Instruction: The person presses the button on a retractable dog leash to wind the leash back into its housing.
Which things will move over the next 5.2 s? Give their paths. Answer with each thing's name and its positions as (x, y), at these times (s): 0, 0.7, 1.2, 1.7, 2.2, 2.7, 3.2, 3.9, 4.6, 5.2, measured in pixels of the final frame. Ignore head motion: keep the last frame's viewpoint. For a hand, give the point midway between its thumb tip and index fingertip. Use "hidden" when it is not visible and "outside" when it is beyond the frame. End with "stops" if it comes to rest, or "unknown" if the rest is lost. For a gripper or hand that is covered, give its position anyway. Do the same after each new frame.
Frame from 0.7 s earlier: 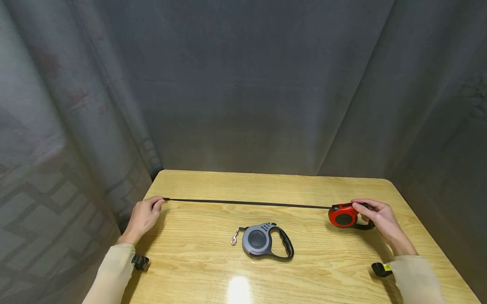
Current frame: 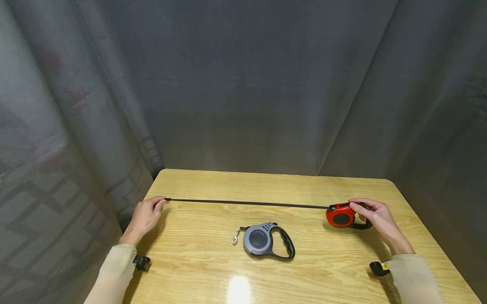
red retractable dog leash: (342, 216) (339, 216) (337, 217) (335, 217) (333, 217) (331, 217) (330, 217) stops
left hand: (166, 202) (167, 203) (168, 204) (168, 204) (170, 204) (171, 204) (172, 204) (172, 203) (175, 204) (177, 203)
right hand: (356, 205) (352, 205) (349, 205) (347, 206) (345, 206) (344, 206) (343, 206) stops

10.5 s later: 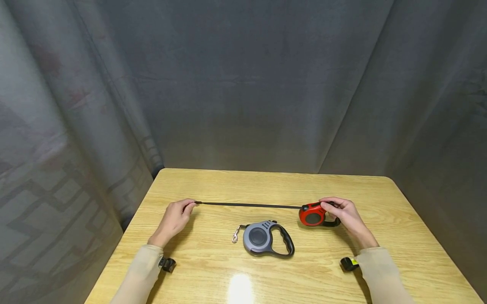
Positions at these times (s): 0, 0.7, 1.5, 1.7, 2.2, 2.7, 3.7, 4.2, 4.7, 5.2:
red retractable dog leash: (313, 215) (311, 215) (307, 217) (306, 217) (304, 217) (303, 217) stops
left hand: (197, 207) (201, 208) (208, 208) (210, 208) (213, 209) (215, 209) (217, 211) (218, 211) stops
right hand: (325, 205) (323, 206) (318, 207) (317, 208) (315, 208) (314, 208) stops

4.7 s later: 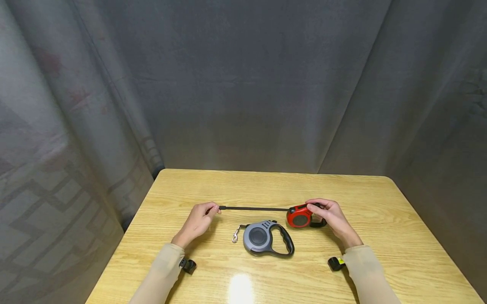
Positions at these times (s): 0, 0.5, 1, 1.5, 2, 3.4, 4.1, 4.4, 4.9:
left hand: (220, 212) (220, 213) (222, 214) (225, 214) (227, 214) (233, 214) (235, 215) stops

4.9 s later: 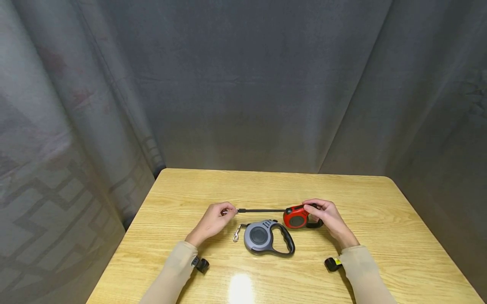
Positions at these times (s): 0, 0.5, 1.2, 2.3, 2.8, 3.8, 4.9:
left hand: (239, 214) (242, 214) (247, 214) (253, 215) (256, 215) (262, 216) (268, 217)
right hand: (308, 208) (307, 208) (305, 208) (304, 209) (304, 209) (303, 208) (298, 209)

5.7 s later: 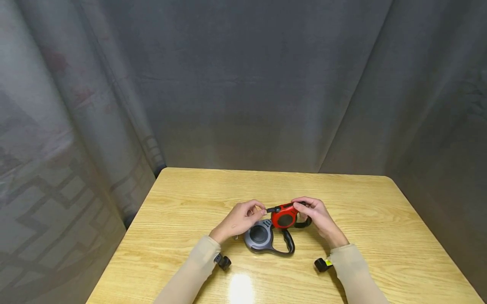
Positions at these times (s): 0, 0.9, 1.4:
red retractable dog leash: (285, 217) (266, 204) (256, 198)
left hand: (269, 214) (259, 203) (248, 199)
right hand: (296, 205) (279, 194) (276, 197)

